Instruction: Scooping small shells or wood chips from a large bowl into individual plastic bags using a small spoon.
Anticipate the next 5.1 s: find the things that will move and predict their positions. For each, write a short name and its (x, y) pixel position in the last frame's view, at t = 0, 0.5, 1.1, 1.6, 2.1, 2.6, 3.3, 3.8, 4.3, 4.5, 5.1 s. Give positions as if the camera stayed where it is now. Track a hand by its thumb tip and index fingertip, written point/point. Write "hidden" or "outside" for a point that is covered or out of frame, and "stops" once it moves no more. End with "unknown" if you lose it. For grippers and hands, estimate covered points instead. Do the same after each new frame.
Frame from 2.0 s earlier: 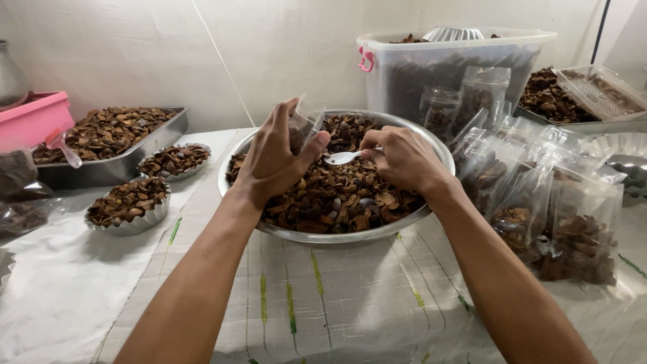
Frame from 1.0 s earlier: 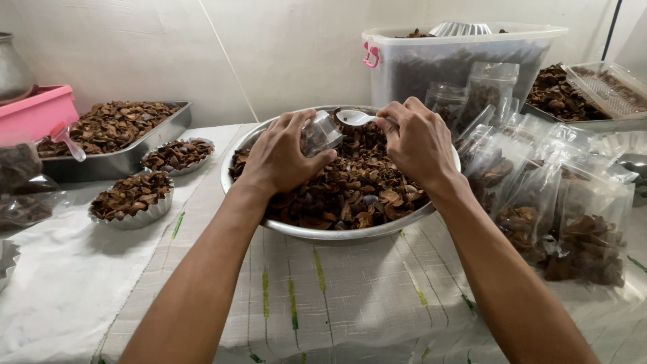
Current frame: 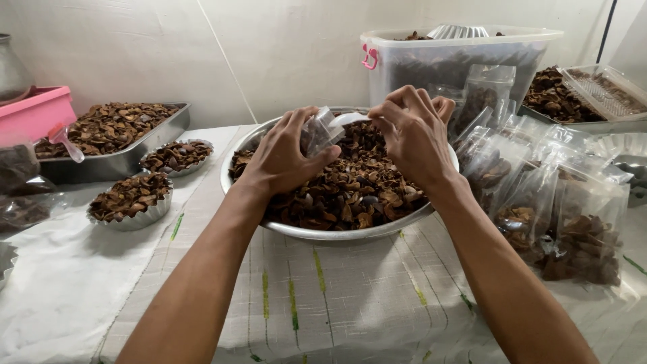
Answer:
small white plastic spoon: (356, 117) (377, 137) (376, 132) (369, 128) (374, 154) (388, 162) (383, 167) (375, 171) (371, 171) (370, 167) (366, 172)
small clear plastic bag of shells: (318, 133) (312, 124) (310, 126) (309, 121) (309, 126) (310, 128) (313, 126) (313, 127) (314, 128) (316, 130) (323, 134)
left hand: (335, 151)/(318, 108) (335, 139)/(312, 103) (335, 135)/(310, 104) (333, 134)/(311, 101) (336, 139)/(308, 103) (334, 141)/(309, 103) (335, 142)/(311, 105) (334, 140)/(311, 103) (334, 145)/(311, 104) (336, 149)/(314, 107) (339, 154)/(320, 111)
right hand: (375, 119)/(372, 116) (386, 139)/(388, 139) (387, 132)/(389, 132) (381, 130)/(381, 130) (383, 153)/(388, 149) (385, 156)/(402, 159) (383, 164)/(394, 167) (373, 160)/(388, 173) (374, 170)/(375, 173) (376, 164)/(375, 167) (374, 170)/(371, 172)

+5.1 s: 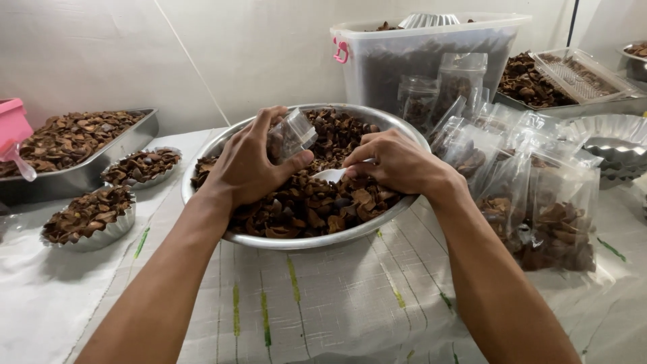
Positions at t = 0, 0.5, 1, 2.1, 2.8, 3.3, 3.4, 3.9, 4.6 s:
small white plastic spoon: (340, 173) (338, 165) (338, 171) (342, 166) (325, 126) (319, 127) (309, 137) (347, 145) (334, 150)
right hand: (348, 170)/(344, 173) (346, 162)/(344, 165) (347, 165)/(344, 168) (353, 158)/(357, 167) (336, 127)/(340, 135) (337, 127)/(339, 127) (326, 134)/(328, 138) (356, 147)/(356, 148) (344, 154)/(344, 160)

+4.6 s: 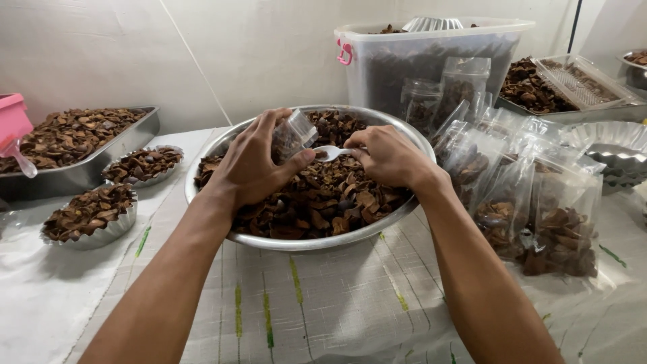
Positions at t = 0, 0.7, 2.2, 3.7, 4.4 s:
small white plastic spoon: (338, 152) (347, 149) (331, 127) (328, 130) (328, 132)
left hand: (312, 154)/(291, 113) (312, 164)/(295, 121) (310, 165)/(296, 118) (316, 165)/(301, 118) (318, 166)/(301, 120)
right hand: (348, 156)/(347, 162) (353, 148)/(350, 151) (351, 132)/(347, 129) (346, 136)/(340, 131) (342, 136)/(336, 126)

